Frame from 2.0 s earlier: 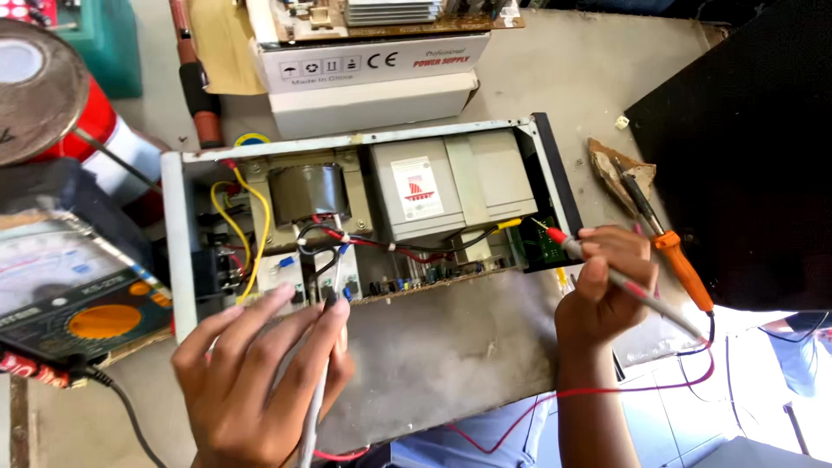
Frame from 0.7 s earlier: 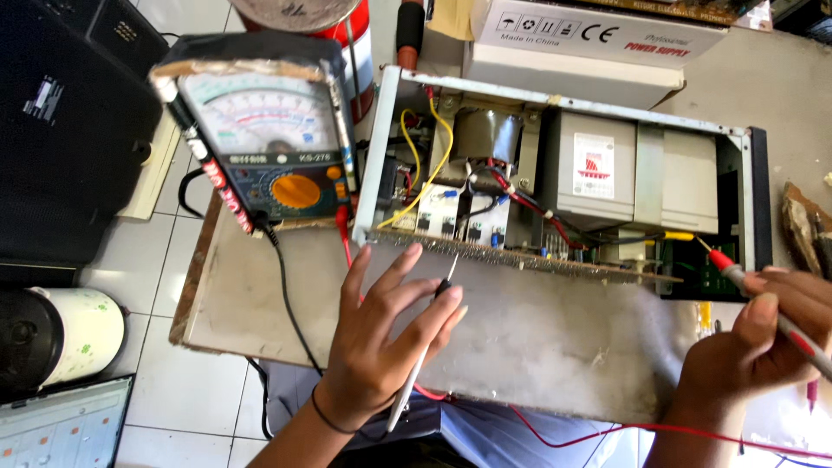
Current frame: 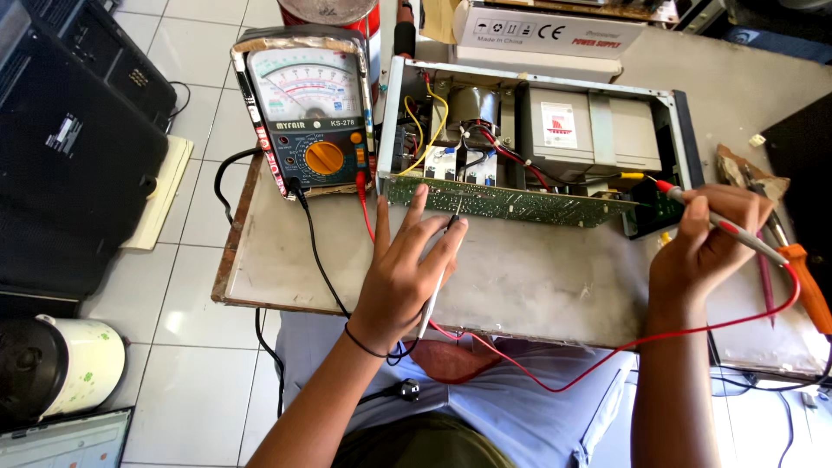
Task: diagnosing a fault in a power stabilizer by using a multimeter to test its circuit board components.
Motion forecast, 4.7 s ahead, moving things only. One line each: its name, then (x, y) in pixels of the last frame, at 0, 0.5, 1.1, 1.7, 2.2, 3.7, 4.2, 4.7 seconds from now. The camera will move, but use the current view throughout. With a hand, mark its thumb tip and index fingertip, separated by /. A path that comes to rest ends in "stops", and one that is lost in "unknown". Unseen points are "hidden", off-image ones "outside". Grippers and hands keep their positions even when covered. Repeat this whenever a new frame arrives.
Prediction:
red-tipped multimeter probe: (722, 224) (721, 222) (717, 221) (717, 223) (715, 218) (671, 270) (695, 281) (675, 278)
black-tipped multimeter probe: (437, 279) (436, 279) (434, 277) (431, 284) (432, 280) (437, 283) (563, 278) (564, 281)
left hand: (445, 245)/(465, 226) (446, 244)/(461, 224) (446, 242)/(460, 222) (442, 241)/(454, 223) (442, 240)/(454, 221) (456, 249)/(466, 228) (591, 231)/(610, 191) (584, 230)/(587, 196)
right hand: (707, 202)/(691, 207) (705, 200)/(692, 206) (705, 202)/(694, 210) (701, 203)/(687, 203) (699, 197)/(684, 199) (648, 250)/(652, 242) (689, 257)/(669, 250) (663, 258)/(659, 251)

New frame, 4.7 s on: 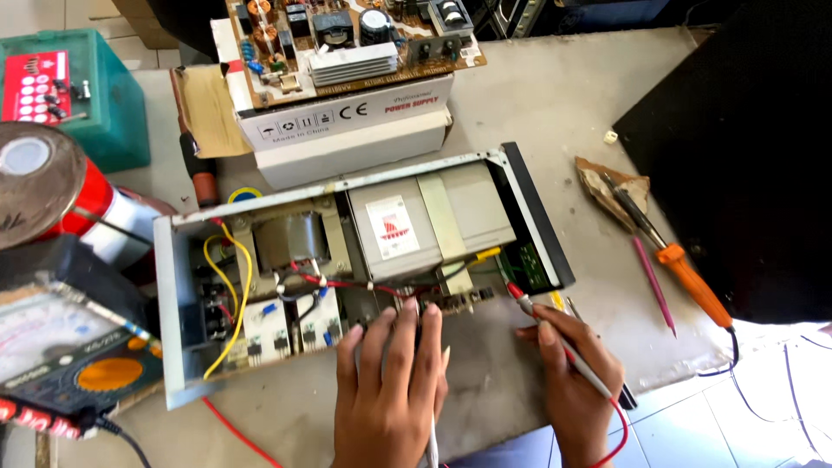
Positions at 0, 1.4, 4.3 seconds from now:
red-tipped multimeter probe: (562, 343) (542, 318) (556, 360)
left hand: (445, 349)/(436, 308) (461, 409)/(482, 369) unknown
right hand: (544, 324)/(540, 311) (528, 303)/(528, 288) (565, 377)/(555, 346)

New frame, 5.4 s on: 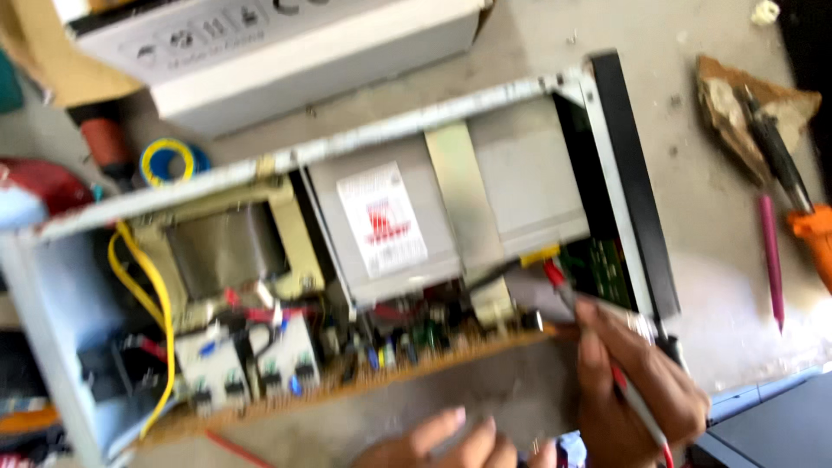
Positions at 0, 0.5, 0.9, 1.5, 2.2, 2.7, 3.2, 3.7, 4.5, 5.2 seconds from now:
red-tipped multimeter probe: (611, 361) (612, 373) (627, 404) (620, 400) (612, 403) (613, 406) (607, 396) stops
black-tipped multimeter probe: hidden outside outside outside (430, 437) (430, 434) (429, 439) (434, 460) (434, 440) (433, 434)
left hand: outside/(541, 448) (470, 442)/(479, 400) (465, 464)/(482, 420) (454, 450)/(461, 412) (460, 395)/(442, 375) (458, 392)/(440, 371) (456, 394)/(445, 372) (424, 409)/(440, 415) (459, 400)/(456, 377) (453, 392)/(450, 367)
right hand: (594, 324)/(587, 304) (588, 355)/(587, 331) (607, 391)/(599, 364) (592, 388)/(584, 360) (588, 388)/(578, 356) (587, 388)/(581, 360) (587, 379)/(577, 349) (583, 370)/(573, 349) (586, 380)/(577, 356) (586, 378)/(577, 352)

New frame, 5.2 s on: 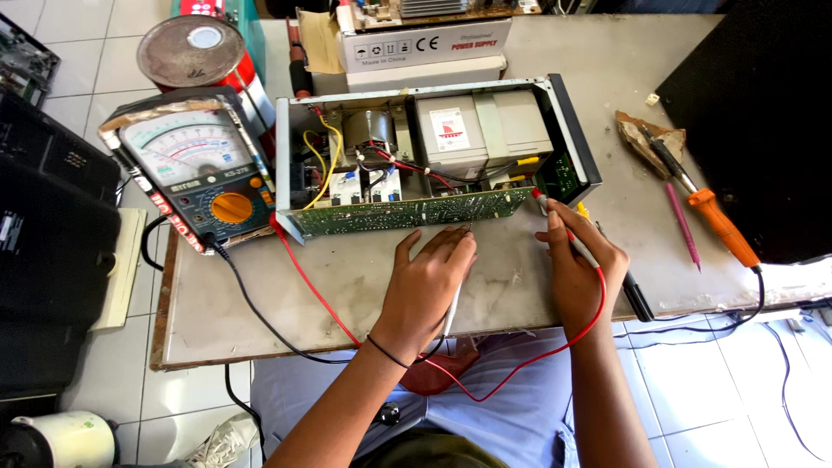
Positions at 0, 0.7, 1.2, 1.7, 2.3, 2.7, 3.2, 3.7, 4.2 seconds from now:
red-tipped multimeter probe: (566, 230) (639, 246) (617, 185) (623, 179) (683, 177) (657, 64) (647, 64) (699, 224) (576, 249)
black-tipped multimeter probe: (455, 294) (349, 355) (308, 274) (308, 268) (293, 277) (311, 171) (321, 142) (118, 252) (146, 244)
open power stabilizer with green circuit board: (433, 156) (433, 156) (432, 158) (439, 159) (462, 186) (454, 135) (446, 127) stops
left hand: (473, 256)/(472, 240) (359, 295)/(376, 283) (313, 231)/(283, 244) (301, 222)/(281, 242) (284, 215)/(267, 253) (272, 149)/(284, 138) (302, 100)/(285, 88) (81, 198)/(104, 165) (124, 184)/(140, 169)
right hand: (553, 217)/(547, 202) (654, 251)/(620, 235) (558, 198)/(607, 188) (562, 208)/(608, 182) (620, 216)/(676, 174) (619, 125)/(643, 85) (602, 87)/(631, 86) (670, 218)/(674, 227) (523, 256)/(548, 266)

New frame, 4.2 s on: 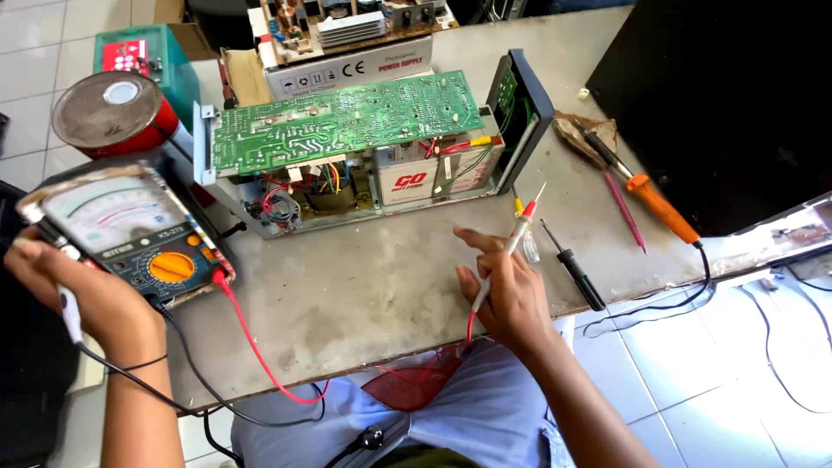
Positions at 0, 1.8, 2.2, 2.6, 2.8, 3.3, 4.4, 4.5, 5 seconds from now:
red-tipped multimeter probe: (506, 252) (537, 196) (464, 214) (550, 200) (550, 213) (583, 134) (557, 141) stops
black-tipped multimeter probe: (68, 307) (37, 339) (79, 398) (339, 276) (372, 206) (351, 191) (345, 255) stops
left hand: (31, 251)/(55, 231) (15, 296)/(44, 263) (47, 321)/(37, 299) (344, 220)/(321, 185) (392, 157)/(384, 118) (400, 128)/(414, 121) (381, 208)/(409, 190) stops
right hand: (457, 265)/(481, 272) (473, 189)/(503, 221) (417, 220)/(443, 238) (540, 209)/(544, 175) (534, 198)/(534, 178) (563, 132)/(549, 131) (538, 131)/(526, 131) stops

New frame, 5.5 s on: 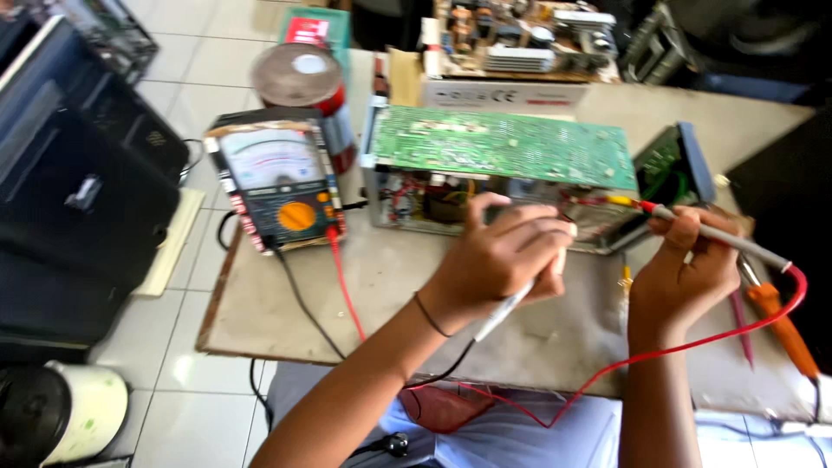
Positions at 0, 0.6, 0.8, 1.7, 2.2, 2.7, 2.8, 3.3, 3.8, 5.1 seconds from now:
red-tipped multimeter probe: (712, 233) (700, 260) (693, 261) (683, 262) (681, 264) (639, 282) (609, 282) (594, 270) (590, 273) (669, 339)
black-tipped multimeter probe: (514, 296) (493, 306) (496, 307) (497, 304) (496, 307) (478, 314) (479, 314) (483, 312) (500, 306) (532, 336)
left hand: (545, 249)/(562, 243) (540, 265)/(561, 252) (541, 265)/(562, 252) (540, 263)/(545, 258) (547, 275)/(547, 260) (509, 301)/(523, 259) (514, 298)/(527, 259) (518, 295)/(531, 261) (544, 274)/(546, 264) (572, 309)/(568, 308)
right hand: (692, 214)/(677, 215) (696, 244)/(681, 232) (684, 242)/(671, 231) (677, 245)/(667, 241) (673, 243)/(665, 238) (596, 264)/(602, 267) (572, 260)/(578, 265) (567, 252)/(574, 260) (559, 254)/(576, 264) (661, 348)/(630, 303)

